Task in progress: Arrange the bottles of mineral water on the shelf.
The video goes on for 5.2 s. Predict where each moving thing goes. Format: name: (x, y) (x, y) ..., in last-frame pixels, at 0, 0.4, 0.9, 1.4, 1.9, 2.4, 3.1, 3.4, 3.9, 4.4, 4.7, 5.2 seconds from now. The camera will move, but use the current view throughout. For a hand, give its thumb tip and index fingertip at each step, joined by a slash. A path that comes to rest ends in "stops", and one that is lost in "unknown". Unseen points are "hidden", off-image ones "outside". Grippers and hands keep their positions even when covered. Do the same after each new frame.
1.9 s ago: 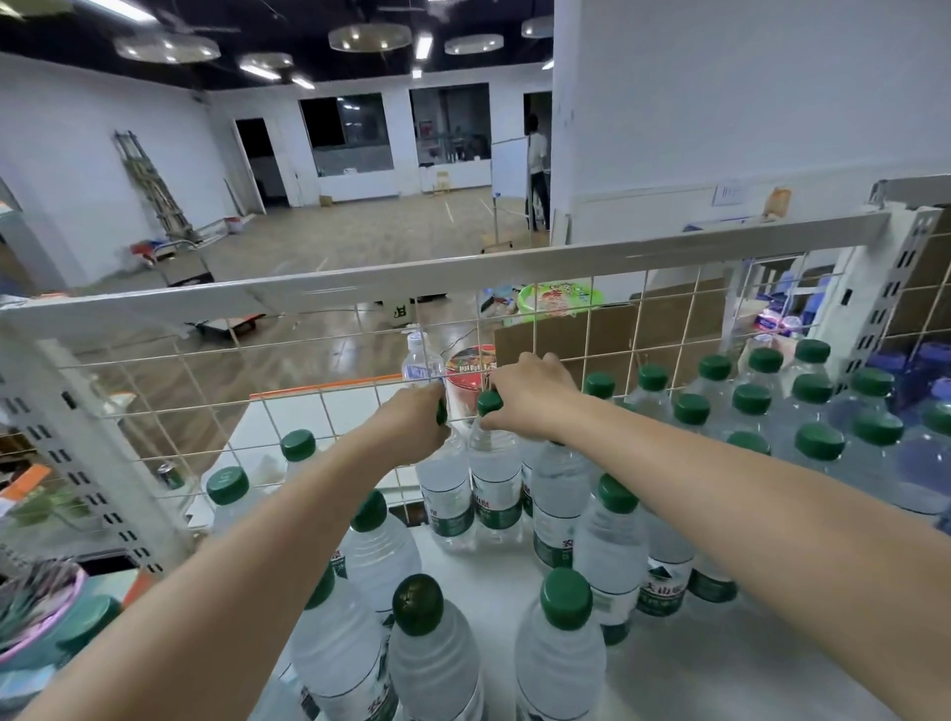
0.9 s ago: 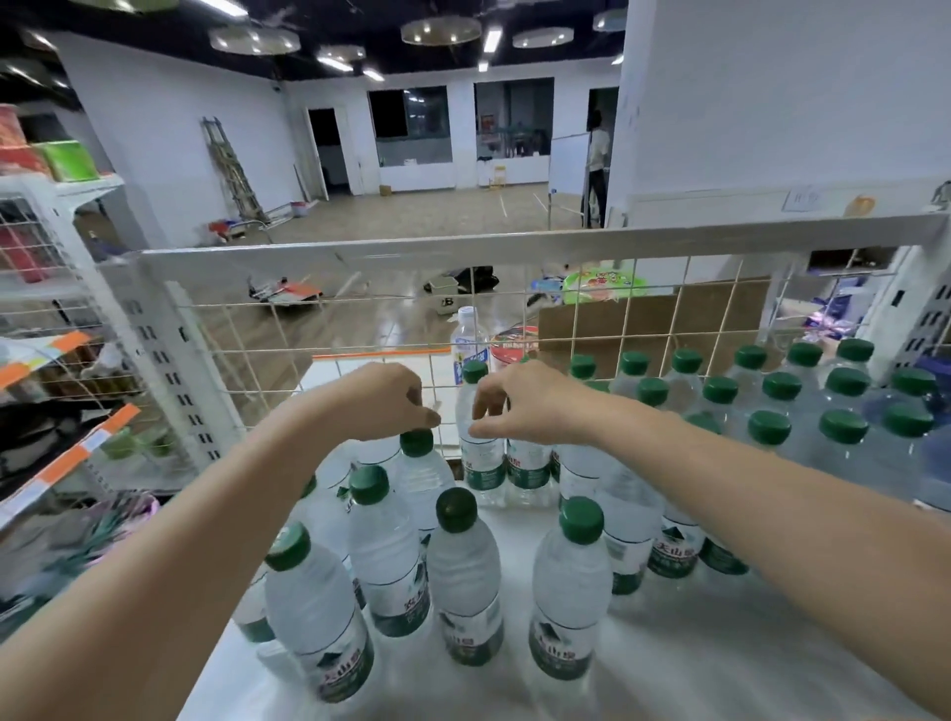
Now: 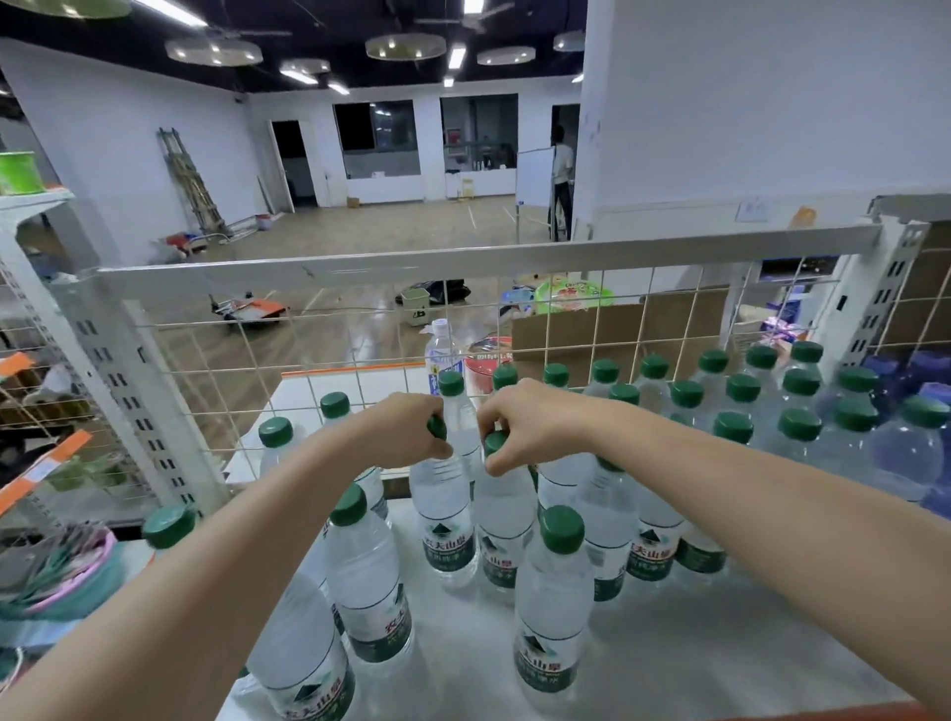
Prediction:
green-capped water bottle: (443, 505) (461, 483) (460, 482) (459, 482) (446, 418) stops
green-capped water bottle: (504, 513) (513, 484) (510, 474) (510, 475) (510, 416) stops
green-capped water bottle: (367, 583) (367, 583) (367, 583) (367, 583) (367, 583) (375, 580) (470, 530) stops
green-capped water bottle: (553, 607) (553, 607) (553, 607) (553, 607) (553, 607) (546, 600) (531, 520) (531, 517) (532, 526) stops
green-capped water bottle: (606, 532) (606, 532) (606, 532) (606, 532) (606, 532) (606, 532) (606, 532) (606, 532) (606, 532) (606, 532) (600, 525) (593, 515)
left hand: (454, 447)/(435, 431) (470, 428)/(453, 412) (468, 426)/(452, 409) (470, 428)/(446, 400) (432, 460)/(389, 452) (385, 497)/(360, 509) (482, 464)/(455, 453) (486, 459)/(462, 444) (481, 465)/(468, 450) (479, 463)/(459, 446) (526, 450)/(508, 415) (548, 462)/(529, 443)
right hand: (483, 463)/(499, 445) (495, 427)/(498, 412) (496, 419)/(504, 408) (496, 421)/(501, 392) (487, 451)/(495, 439) (509, 562)/(536, 523) (510, 468)/(525, 443) (509, 461)/(530, 446) (514, 470)/(527, 459) (508, 477)/(559, 448) (627, 473)/(619, 441) (588, 460)/(619, 455)

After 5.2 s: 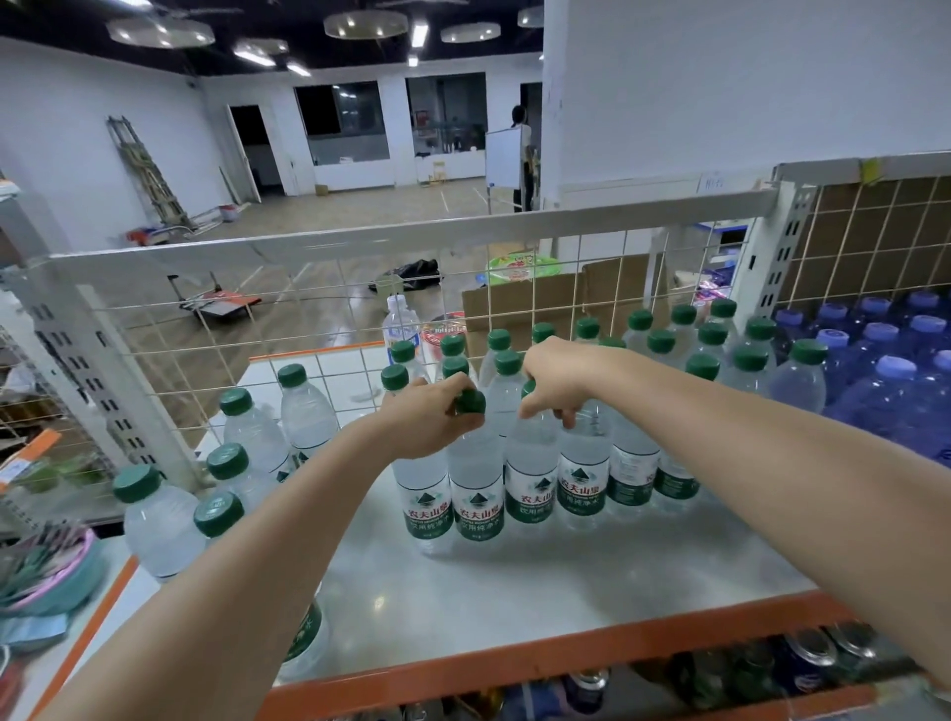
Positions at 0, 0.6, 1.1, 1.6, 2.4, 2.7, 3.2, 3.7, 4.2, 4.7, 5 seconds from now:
green-capped water bottle: (530, 459) (528, 459) (520, 481) stops
green-capped water bottle: (256, 436) (256, 436) (256, 436) (256, 436) (232, 436) (241, 434) (296, 436) (319, 424) (324, 423) (321, 373) (321, 373)
green-capped water bottle: (308, 415) (308, 415) (308, 415) (308, 415) (291, 434) (303, 434) (348, 421) (363, 414) (367, 415) (364, 416) (361, 365)
left hand: (483, 411)/(469, 398) (485, 407)/(470, 391) (404, 377)/(384, 371) (260, 411)/(253, 412) (268, 412)/(254, 401) (269, 409)/(259, 398) (311, 384)/(297, 379) (322, 372)/(312, 365) (322, 370)/(303, 358) (284, 375)/(269, 379) (248, 428)/(225, 440)
right hand: (519, 408)/(548, 403) (510, 415)/(540, 401) (456, 362)/(478, 362) (366, 395)/(377, 390) (281, 384)/(293, 361) (289, 390)/(300, 363) (332, 373)/(337, 351) (350, 365)/(350, 345) (356, 358)/(353, 343) (335, 360)/(335, 344) (274, 409)/(291, 405)

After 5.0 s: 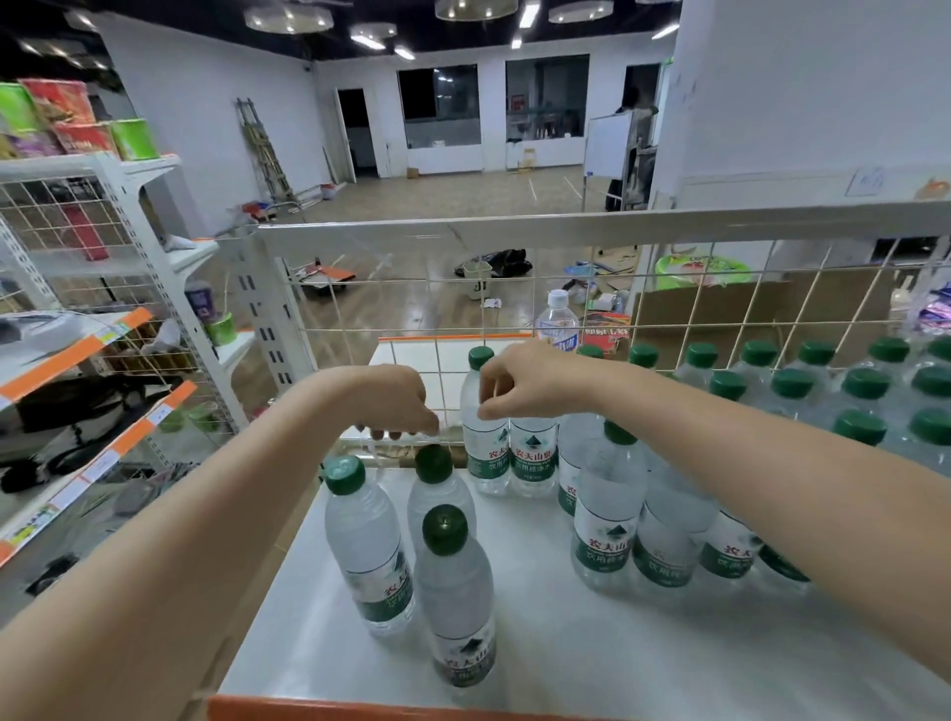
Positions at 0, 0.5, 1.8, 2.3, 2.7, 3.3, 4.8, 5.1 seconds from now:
green-capped water bottle: (369, 547) (368, 565) (480, 456) (480, 457) (498, 488) stops
green-capped water bottle: (440, 495) (433, 499) (532, 455) (533, 455) (539, 388) stops
green-capped water bottle: (456, 599) (456, 599) (456, 599) (456, 599) (456, 599) (454, 613) (550, 508) (551, 509)
left hand: (437, 425)/(411, 434) (376, 494)/(331, 483) (492, 403)/(475, 385) (494, 408)/(467, 393) (489, 436)/(455, 430) (490, 561)/(445, 529) (574, 447)/(546, 428) (571, 442)/(541, 426)
right hand: (471, 410)/(481, 406) (416, 490)/(442, 464) (519, 390)/(547, 389) (517, 397)/(546, 383) (531, 393)/(537, 373) (591, 451)/(639, 432) (600, 450)/(624, 434) (597, 446)/(623, 432)

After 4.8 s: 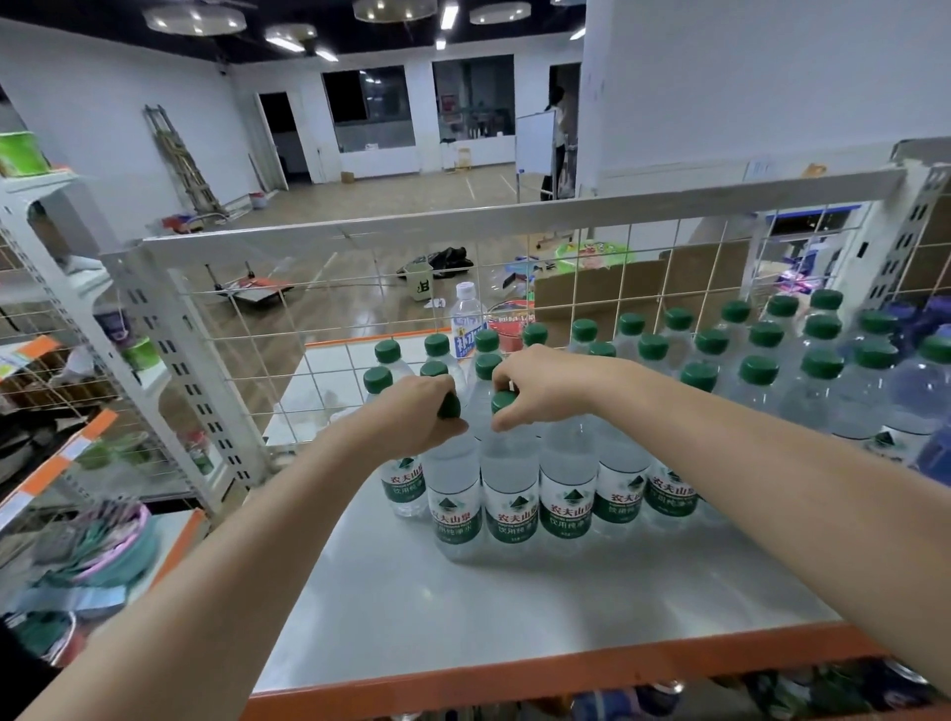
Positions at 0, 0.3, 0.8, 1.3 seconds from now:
left hand: (468, 422)/(444, 408) (465, 418)/(440, 407) (470, 422)/(441, 409) (481, 375)/(456, 372)
right hand: (487, 421)/(510, 405) (485, 418)/(509, 403) (486, 419)/(502, 394) (515, 393)/(524, 385)

